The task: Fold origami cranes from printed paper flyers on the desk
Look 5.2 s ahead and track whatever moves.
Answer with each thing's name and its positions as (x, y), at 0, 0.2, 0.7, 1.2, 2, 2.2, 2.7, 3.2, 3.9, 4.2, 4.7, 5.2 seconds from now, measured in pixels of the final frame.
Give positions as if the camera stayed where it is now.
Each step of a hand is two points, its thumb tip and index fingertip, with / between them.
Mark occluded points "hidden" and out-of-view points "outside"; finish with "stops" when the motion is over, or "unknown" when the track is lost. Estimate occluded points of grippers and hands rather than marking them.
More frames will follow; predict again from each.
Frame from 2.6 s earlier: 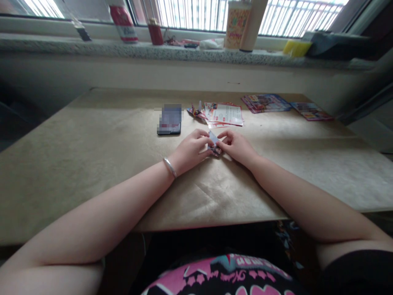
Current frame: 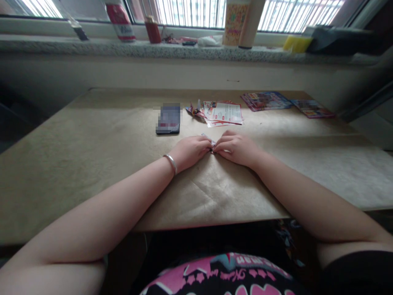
left hand: (209, 149)/(213, 150) (207, 150)/(212, 151) (210, 150)/(210, 153) (204, 153)/(212, 156) (200, 155)/(215, 157) (201, 157)/(216, 157) (200, 155)/(211, 158) (200, 154)/(210, 154) (203, 154)/(208, 147) (210, 149)/(210, 140) (207, 144)/(207, 133) (209, 151)/(207, 133)
right hand: (218, 152)/(213, 155) (220, 153)/(212, 156) (221, 156)/(213, 157) (220, 158)/(215, 160) (221, 150)/(215, 152) (222, 150)/(215, 151) (222, 151)/(216, 151) (222, 148)/(217, 149) (211, 154)/(211, 144) (210, 150)/(211, 143) (211, 151)/(210, 141) (216, 148)/(215, 145)

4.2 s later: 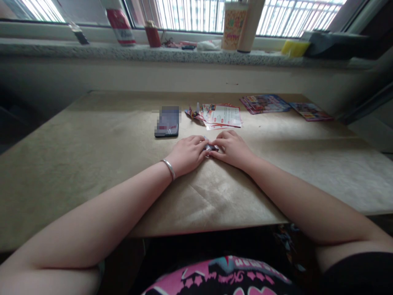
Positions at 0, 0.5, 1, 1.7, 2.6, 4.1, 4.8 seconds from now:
left hand: (209, 152)/(209, 143) (206, 147)/(206, 136) (207, 154)/(205, 136) (207, 154)/(207, 132) (205, 152)/(205, 150) (204, 152)/(205, 149) (197, 151)/(197, 152)
right hand: (209, 154)/(210, 146) (210, 154)/(209, 144) (215, 151)/(213, 148) (213, 157)/(213, 145) (218, 155)/(215, 152) (215, 151)/(218, 151) (219, 151)/(220, 151)

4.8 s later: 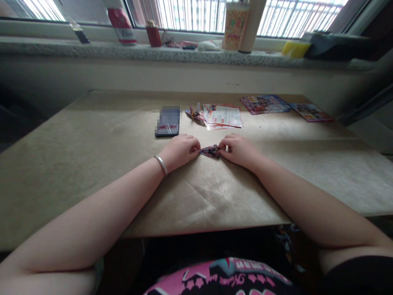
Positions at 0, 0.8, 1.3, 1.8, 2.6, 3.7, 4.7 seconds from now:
left hand: (198, 151)/(197, 152) (202, 151)/(202, 153) (201, 152)/(200, 153) (201, 151)/(204, 152) (204, 146)/(203, 147) (194, 150)/(199, 152) (190, 152)/(196, 155)
right hand: (219, 151)/(220, 151) (224, 152)/(224, 154) (227, 149)/(225, 151) (224, 151)/(223, 153) (216, 147)/(216, 147) (219, 148)/(214, 150) (214, 157)/(214, 158)

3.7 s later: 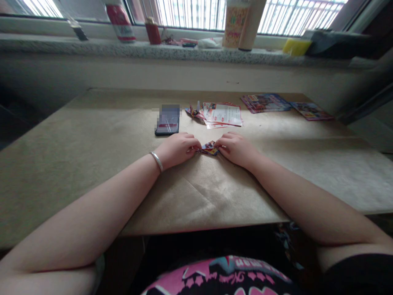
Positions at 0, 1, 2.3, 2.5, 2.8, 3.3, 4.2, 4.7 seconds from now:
left hand: (194, 149)/(199, 151) (190, 150)/(196, 154) (202, 156)/(205, 147) (203, 158)/(205, 147) (198, 150)/(202, 150) (196, 152)/(205, 153) (190, 149)/(191, 151) (190, 147)/(191, 146)
right hand: (219, 147)/(214, 148) (214, 155)/(214, 157) (219, 145)/(216, 146) (220, 144)/(217, 146) (218, 150)/(213, 151) (213, 155)/(208, 155) (219, 150)/(219, 151) (217, 157)/(219, 151)

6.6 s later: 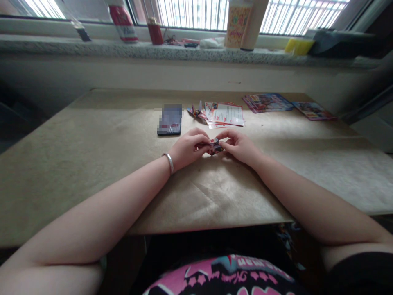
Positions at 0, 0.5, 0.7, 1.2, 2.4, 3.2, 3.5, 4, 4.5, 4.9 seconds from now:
left hand: (210, 147)/(210, 147) (204, 145)/(209, 149) (209, 151)/(214, 149) (212, 152)/(205, 149) (212, 149)/(212, 147) (211, 152)/(214, 154) (207, 152)/(214, 155) (201, 153)/(207, 156) (207, 154)/(211, 156) (207, 149)/(210, 143)
right hand: (217, 144)/(217, 140) (217, 149)/(214, 150) (217, 149)/(216, 147) (214, 152)/(216, 139) (219, 148)/(219, 148) (224, 150)/(215, 153) (226, 151)/(218, 154) (230, 150)/(223, 154) (216, 155)/(216, 144) (216, 157)/(210, 145)

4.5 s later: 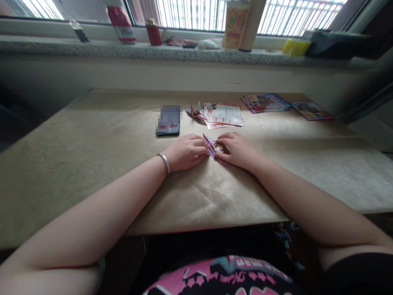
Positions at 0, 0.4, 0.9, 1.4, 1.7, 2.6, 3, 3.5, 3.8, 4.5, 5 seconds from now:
left hand: (205, 154)/(209, 156) (205, 149)/(208, 143) (205, 152)/(205, 145) (205, 153)/(207, 145) (208, 150)/(208, 145) (204, 150)/(210, 152) (206, 150)/(208, 148) (206, 147)/(206, 139) (209, 150)/(203, 140) (208, 152)/(208, 136) (207, 150)/(205, 147)
right hand: (214, 155)/(215, 144) (214, 157)/(209, 146) (215, 157)/(212, 147) (216, 155)/(216, 149) (220, 148)/(220, 149) (218, 149)/(213, 150) (215, 154)/(211, 156) (215, 149)/(214, 148) (212, 151)/(214, 147) (211, 151)/(212, 140) (213, 150)/(214, 148)

